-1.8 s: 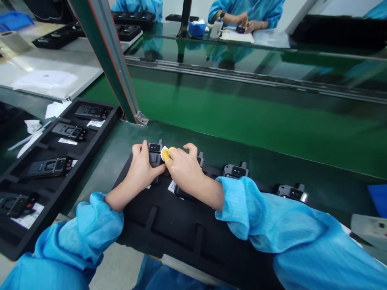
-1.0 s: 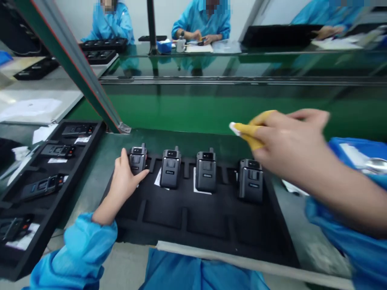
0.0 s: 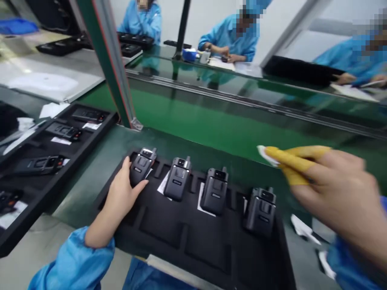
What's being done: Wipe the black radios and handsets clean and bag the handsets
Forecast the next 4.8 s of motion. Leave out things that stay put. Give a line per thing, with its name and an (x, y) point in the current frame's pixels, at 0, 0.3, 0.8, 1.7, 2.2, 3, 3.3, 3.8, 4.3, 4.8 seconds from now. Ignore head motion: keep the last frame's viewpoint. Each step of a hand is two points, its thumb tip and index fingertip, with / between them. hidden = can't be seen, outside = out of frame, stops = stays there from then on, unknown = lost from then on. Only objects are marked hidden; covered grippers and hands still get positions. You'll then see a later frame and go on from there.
small white cleaning wipe: (266, 155) (153, 147) (152, 156) (144, 150) (157, 154) (162, 151) (155, 157) (162, 154) (148, 155) (145, 153)
left hand: (143, 177)/(129, 154) (144, 180)/(132, 158) (146, 178)/(133, 157) (147, 180)/(132, 156) (146, 184)/(131, 158) (143, 185)/(129, 158) (142, 187)/(128, 157) (141, 184)/(134, 162) (142, 186)/(134, 164) (141, 186)/(136, 166)
right hand: (288, 169)/(264, 165) (163, 147)/(155, 149) (159, 154)/(155, 161) (151, 147)/(151, 154) (166, 152)/(167, 161) (168, 150)/(169, 157) (163, 156)/(164, 163) (171, 153)/(168, 158) (155, 154)/(155, 161) (153, 153)/(154, 161)

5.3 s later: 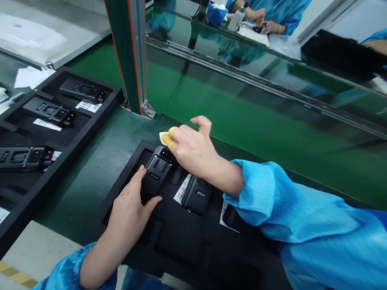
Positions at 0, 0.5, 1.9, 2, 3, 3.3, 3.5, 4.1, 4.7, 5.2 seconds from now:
small white cleaning wipe: (164, 139) (187, 139) (151, 175) (150, 175) (215, 167) (205, 171) (209, 170) (206, 168) (220, 167) (215, 188)
left hand: (152, 192)/(145, 167) (153, 192)/(146, 168) (150, 193)/(144, 168) (151, 193)/(143, 167) (204, 210)/(208, 185) (204, 209)/(206, 188) (203, 209)/(206, 189) (204, 209)/(208, 188) (201, 209)/(198, 185) (197, 210)/(187, 182)
right hand: (172, 140)/(171, 148) (198, 140)/(192, 147) (161, 182)/(163, 188) (159, 184)/(162, 189) (231, 174)/(215, 172) (221, 178)/(210, 177) (224, 178)/(214, 179) (220, 177)/(209, 176) (232, 175)/(221, 176) (232, 196)/(220, 192)

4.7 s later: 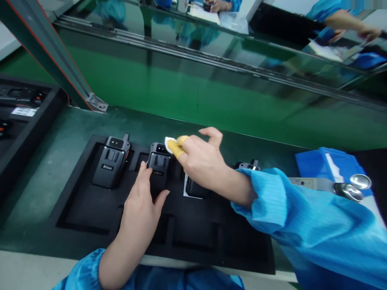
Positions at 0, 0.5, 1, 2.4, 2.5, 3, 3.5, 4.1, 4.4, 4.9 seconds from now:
small white cleaning wipe: (169, 144) (167, 165) (162, 175) (199, 152) (197, 153) (205, 151) (197, 150) (206, 155) (215, 151) (214, 156)
left hand: (161, 187)/(151, 166) (161, 190)/(146, 167) (159, 190)/(145, 166) (214, 214)/(217, 202) (214, 213)/(216, 201) (209, 212)/(216, 203) (212, 212)/(216, 204) (214, 212)/(217, 203) stops
right hand: (179, 149)/(175, 153) (180, 167)/(174, 167) (172, 181)/(170, 185) (210, 157)/(201, 159) (210, 160)/(201, 162) (218, 158)/(209, 161) (211, 153)/(201, 156) (221, 162)/(211, 165) (229, 157)/(219, 159) (230, 161)/(221, 164)

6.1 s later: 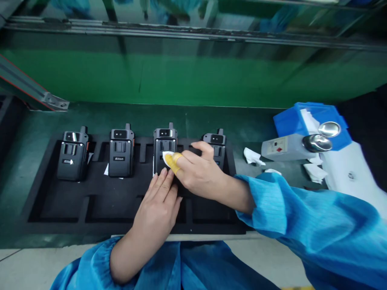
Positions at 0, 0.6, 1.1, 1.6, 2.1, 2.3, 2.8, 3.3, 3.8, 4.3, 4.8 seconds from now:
small white cleaning wipe: (167, 158) (177, 159) (245, 130) (220, 137) (228, 134) (233, 141) (218, 160) (219, 160) (218, 161) (271, 175) (270, 188)
small white cleaning wipe: (253, 157) (253, 157) (253, 157) (253, 157) (253, 157) (253, 157) (253, 157) (253, 157) (253, 157) (253, 157) (245, 151)
left hand: (177, 194)/(178, 184) (177, 195)/(178, 185) (211, 204)/(214, 193) (220, 198)/(224, 183) (220, 198)/(222, 185) (220, 198)/(222, 185) (217, 198)/(223, 187) (217, 198)/(225, 187) (219, 198)/(222, 188) (219, 200)/(221, 194) (218, 201)/(221, 194)
right hand: (177, 164)/(176, 170) (184, 166)/(183, 169) (258, 138)/(240, 139) (228, 142)/(218, 146) (233, 143)/(221, 148) (241, 149)/(231, 157) (229, 169)/(218, 175) (226, 168)/(219, 176) (225, 169)/(217, 175) (277, 186)/(264, 188) (260, 163)/(250, 162)

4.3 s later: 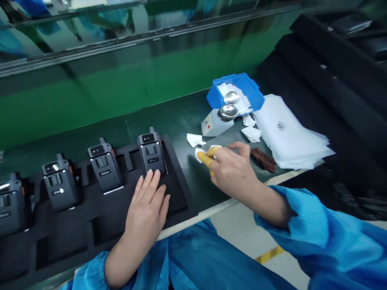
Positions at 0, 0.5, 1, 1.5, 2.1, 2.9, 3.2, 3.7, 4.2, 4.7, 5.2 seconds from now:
small white cleaning wipe: (199, 155) (201, 167) stops
small white cleaning wipe: (195, 140) (192, 138) (225, 108) (141, 139) (144, 134) (158, 130) (144, 139) (141, 134) (152, 161) (143, 148) (89, 151)
left hand: (164, 194)/(166, 187) (165, 195)/(166, 188) (164, 196)/(167, 190) (161, 192)/(165, 185) (163, 191)/(165, 185) (163, 191)/(166, 186) (163, 191)/(165, 186) (162, 191)/(164, 186) (163, 193)/(166, 191) (154, 200)/(158, 197) (122, 203)/(119, 189)
right hand: (209, 162)/(205, 167) (197, 145)/(194, 147) (241, 113)/(231, 119) (150, 146)/(150, 149) (152, 140)/(155, 147) (166, 133)/(165, 138) (155, 143)/(151, 146) (149, 137)/(151, 142) (160, 165)/(157, 167) (159, 149)/(159, 157) (97, 154)/(103, 156)

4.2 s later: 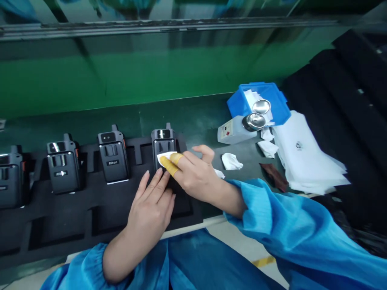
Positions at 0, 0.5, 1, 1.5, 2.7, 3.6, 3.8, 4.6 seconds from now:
small white cleaning wipe: (166, 158) (162, 142) (103, 136) (99, 136) (114, 135) (118, 128) (102, 135) (124, 160)
left hand: (171, 193)/(173, 191) (162, 200)/(165, 197) (127, 197)/(125, 181) (124, 195)/(125, 181) (124, 197)/(125, 182) stops
right hand: (173, 164)/(168, 165) (178, 147)/(174, 155) (107, 140)/(112, 144) (104, 136)/(113, 140) (121, 140)/(120, 142) (120, 132)/(125, 137) (109, 139)/(115, 142) (127, 167)/(131, 169)

